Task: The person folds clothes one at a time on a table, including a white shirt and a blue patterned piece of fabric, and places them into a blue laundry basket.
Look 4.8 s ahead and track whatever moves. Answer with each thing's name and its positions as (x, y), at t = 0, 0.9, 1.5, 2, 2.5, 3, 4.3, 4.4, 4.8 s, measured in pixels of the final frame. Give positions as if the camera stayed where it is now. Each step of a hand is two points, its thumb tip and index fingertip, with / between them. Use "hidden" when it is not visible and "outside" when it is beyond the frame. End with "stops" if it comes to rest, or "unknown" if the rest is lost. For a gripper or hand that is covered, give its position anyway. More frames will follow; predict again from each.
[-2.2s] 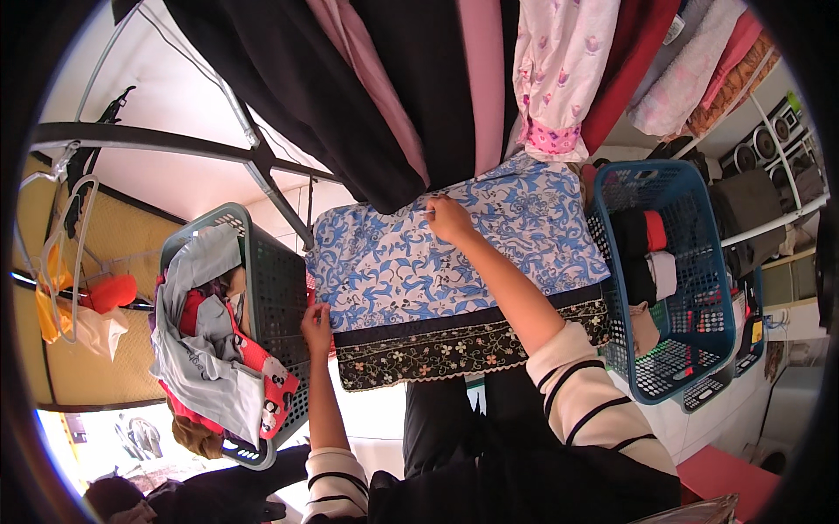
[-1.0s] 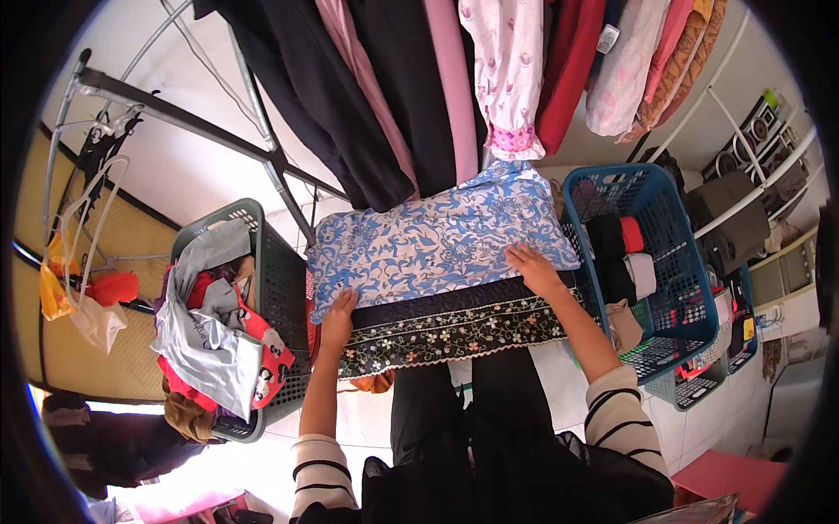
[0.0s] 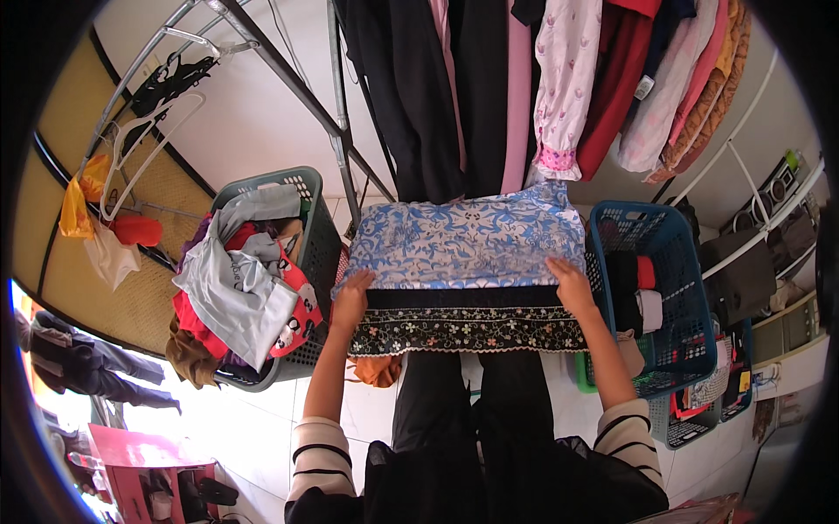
blue and white patterned shirt: (465, 242) (474, 264) (464, 268) (464, 271) (473, 276) (474, 269) (465, 280) stops
left hand: (361, 290)/(371, 274) (385, 312)/(384, 291) (419, 293)/(410, 269) (392, 202)/(390, 200) (387, 207)/(380, 206) (392, 190)/(388, 193) (372, 213)/(373, 214) (371, 210)/(376, 211) (395, 231)/(385, 224)
right hand: (566, 283)/(550, 260) (559, 305)/(560, 283) (473, 244)/(471, 226) (503, 199)/(505, 190) (506, 202)/(507, 199) (509, 207)/(511, 205) (558, 255)/(550, 246) stops

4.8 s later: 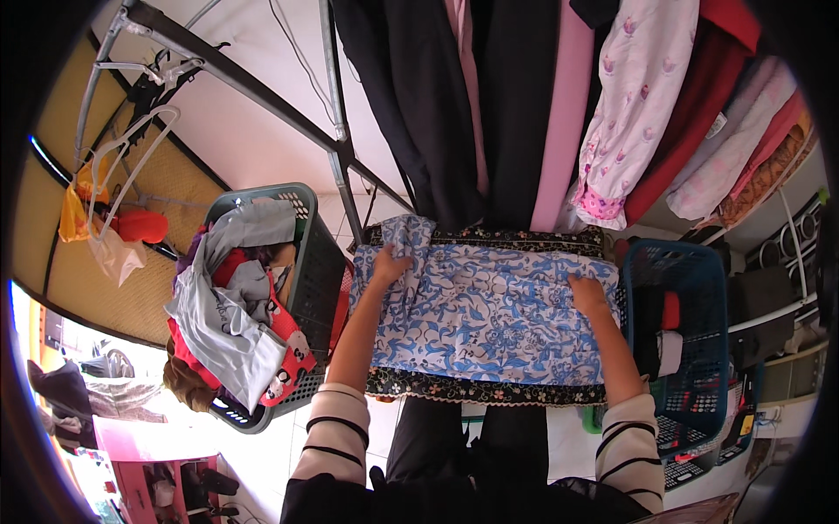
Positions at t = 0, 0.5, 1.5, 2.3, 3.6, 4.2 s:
left hand: (406, 253)/(396, 243) (411, 376)/(422, 361) (362, 257)/(355, 264) (371, 238)/(371, 242) (383, 233)/(362, 219) (400, 253)/(387, 230)
right hand: (578, 292)/(572, 279) (578, 297)/(575, 279) (597, 278)/(616, 275) (613, 270)/(624, 261) (611, 255)/(623, 246) (573, 268)/(584, 243)

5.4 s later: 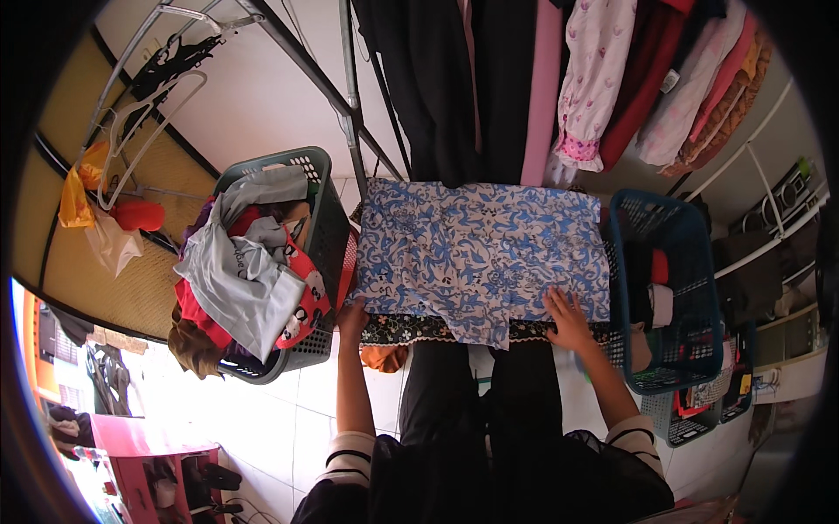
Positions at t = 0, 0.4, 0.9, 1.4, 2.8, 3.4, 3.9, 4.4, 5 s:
left hand: (362, 299)/(359, 300) (362, 302)/(350, 293) (352, 312)/(337, 303) (387, 271)/(384, 258) (374, 215)/(367, 211) (392, 211)/(384, 199) (401, 227)/(386, 208) (436, 223)/(428, 203) (451, 227)/(441, 204)
right hand: (555, 324)/(547, 293) (568, 309)/(557, 282) (548, 317)/(536, 293) (457, 336)/(453, 324) (570, 240)/(575, 241) (563, 242)/(568, 234) (505, 251)/(513, 230) (512, 241)/(515, 217) (547, 232)/(558, 214)

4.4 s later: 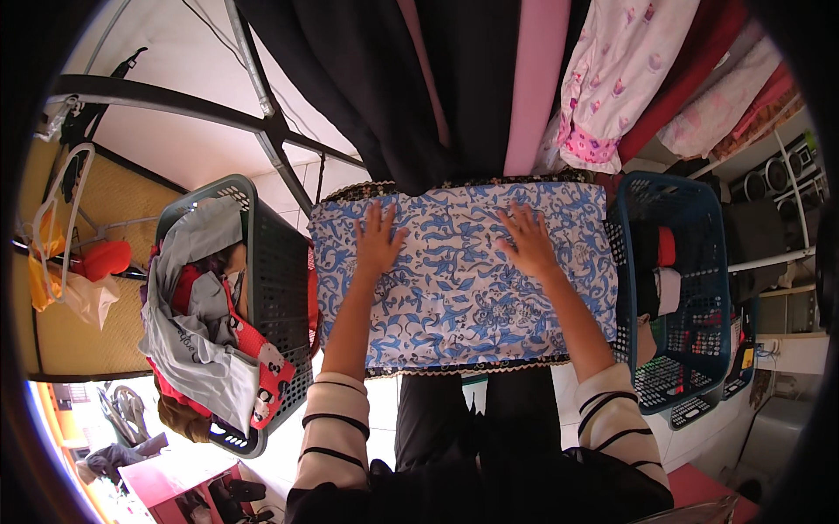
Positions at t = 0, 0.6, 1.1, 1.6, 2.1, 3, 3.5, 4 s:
blue and white patterned shirt: (459, 275) (467, 275) (465, 278) (459, 276) (463, 272) (463, 256) stops
left hand: (403, 230)/(391, 205) (421, 236)/(405, 210) (381, 284)/(357, 262) (390, 329)/(372, 303) (362, 353)/(363, 342) (318, 292)/(316, 290) (324, 286)/(318, 288) (424, 316)/(419, 291)
right hand: (498, 242)/(500, 212) (540, 227)/(553, 203) (548, 289)/(564, 262) (554, 328)/(559, 301) (563, 331)/(558, 321) (612, 279)/(612, 272) (604, 276)/(607, 260) (495, 314)/(492, 285)

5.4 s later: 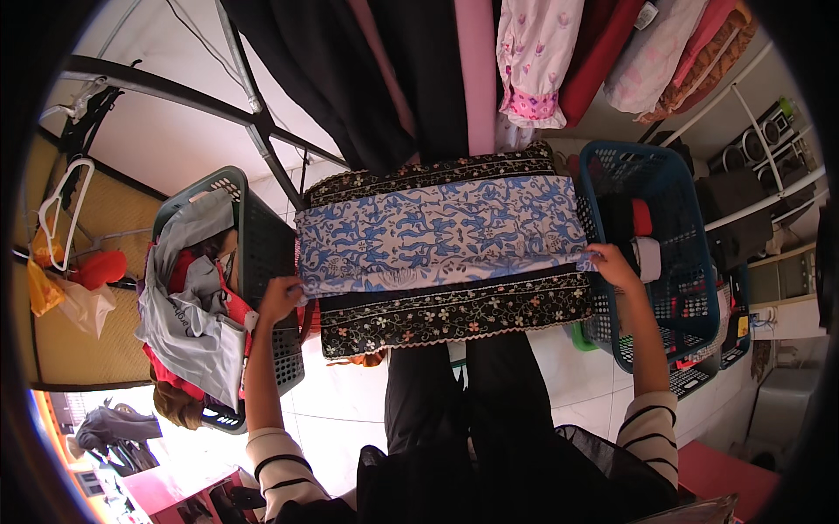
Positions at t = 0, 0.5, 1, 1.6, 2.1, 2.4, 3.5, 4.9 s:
left hand: (299, 290)/(304, 284) (302, 253)/(297, 244) (445, 259)/(439, 229) (385, 265)/(374, 237) (337, 289)/(314, 261) (308, 296)/(290, 279) (314, 281)/(301, 285) (289, 277)/(296, 271)
right hand: (589, 258)/(584, 252) (576, 222)/(582, 211) (451, 260)/(452, 230) (529, 246)/(538, 218) (543, 245)/(549, 218) unknown

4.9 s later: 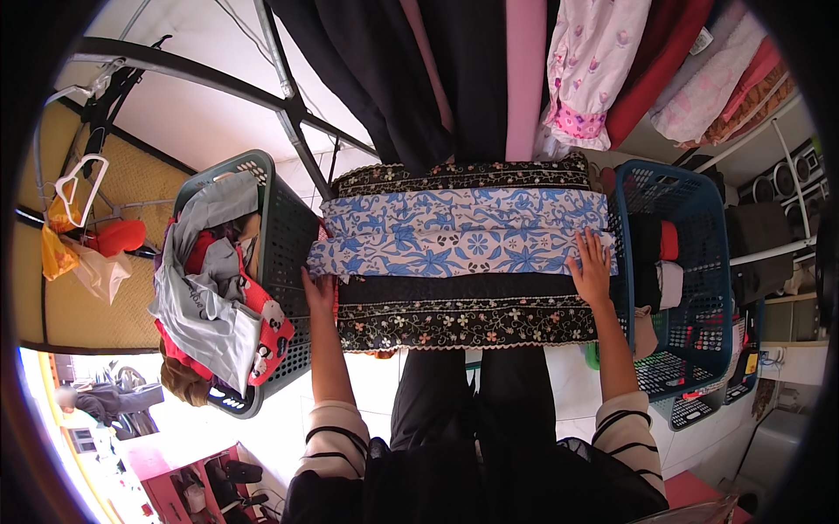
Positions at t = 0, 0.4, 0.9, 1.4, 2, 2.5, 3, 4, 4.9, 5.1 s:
blue and white patterned shirt: (461, 233) (456, 234) (463, 231) (455, 248) (456, 241) (455, 242) (450, 243) (452, 251) stops
left hand: (306, 266)/(314, 260) (306, 280)/(301, 286) (352, 279)/(362, 253) (331, 270)/(339, 257) (340, 238)/(337, 212) (456, 267)/(446, 224) (385, 274)/(369, 241) (383, 278)/(377, 256) (315, 253)/(322, 247) (316, 257)/(318, 251)

